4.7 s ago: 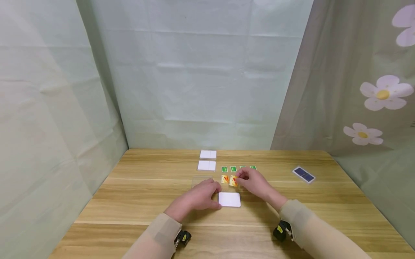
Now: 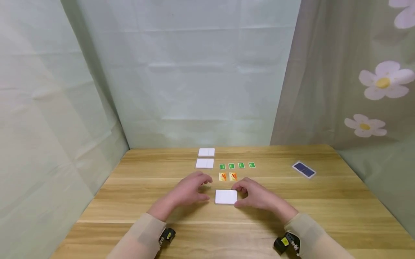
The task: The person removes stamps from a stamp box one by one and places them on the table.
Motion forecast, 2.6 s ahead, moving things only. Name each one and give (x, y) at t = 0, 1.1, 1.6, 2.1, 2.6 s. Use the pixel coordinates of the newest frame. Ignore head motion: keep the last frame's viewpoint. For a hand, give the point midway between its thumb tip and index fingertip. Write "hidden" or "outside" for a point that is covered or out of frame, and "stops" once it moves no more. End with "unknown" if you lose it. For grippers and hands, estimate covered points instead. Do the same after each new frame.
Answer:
clear plastic box lid: (204, 181) (201, 181) (201, 181) (205, 180) (218, 189)
left hand: (203, 191) (189, 181) (189, 181) (192, 181) (202, 187)

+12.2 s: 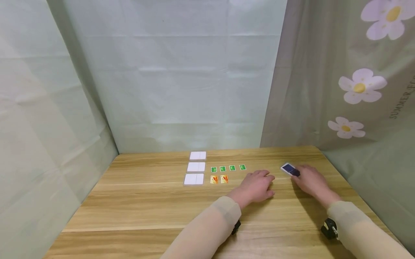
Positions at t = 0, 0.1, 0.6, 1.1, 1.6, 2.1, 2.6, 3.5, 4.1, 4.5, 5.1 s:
white box base with blue stamps: (291, 170) (290, 171) (284, 176) (277, 183) (261, 189) (245, 196) (231, 203) (226, 205) stops
clear plastic box lid: (291, 170) (290, 170) (284, 175) (277, 182) (261, 188) (244, 194) (231, 201) (226, 203) stops
dark blue stamp: (294, 172) (294, 173) (288, 178) (281, 184) (266, 190) (249, 195) (236, 202) (230, 204) stops
left hand: (268, 186) (267, 186) (268, 186) (263, 192) (246, 197) (232, 201) (221, 204) (216, 207) stops
right hand: (288, 173) (288, 174) (281, 179) (273, 185) (259, 190) (242, 195) (228, 201) (224, 205) stops

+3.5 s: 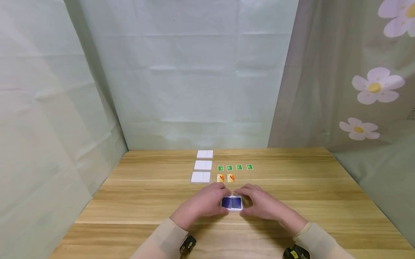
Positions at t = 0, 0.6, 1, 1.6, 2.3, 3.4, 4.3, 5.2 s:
clear plastic box lid: (232, 202) (232, 202) (233, 202) (233, 202) (232, 201) (228, 192) stops
left hand: (223, 205) (223, 206) (223, 206) (223, 206) (223, 206) (215, 195) (218, 199) (218, 213)
right hand: (231, 204) (231, 205) (231, 205) (232, 206) (232, 209) (231, 212) stops

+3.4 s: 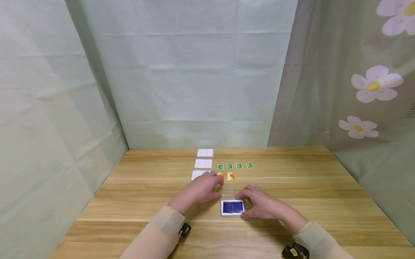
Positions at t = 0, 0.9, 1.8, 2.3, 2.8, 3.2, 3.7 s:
left hand: (215, 193) (217, 197) (218, 211) stops
right hand: (231, 210) (231, 210) (231, 210) (231, 209) (232, 207) (233, 205) (235, 203)

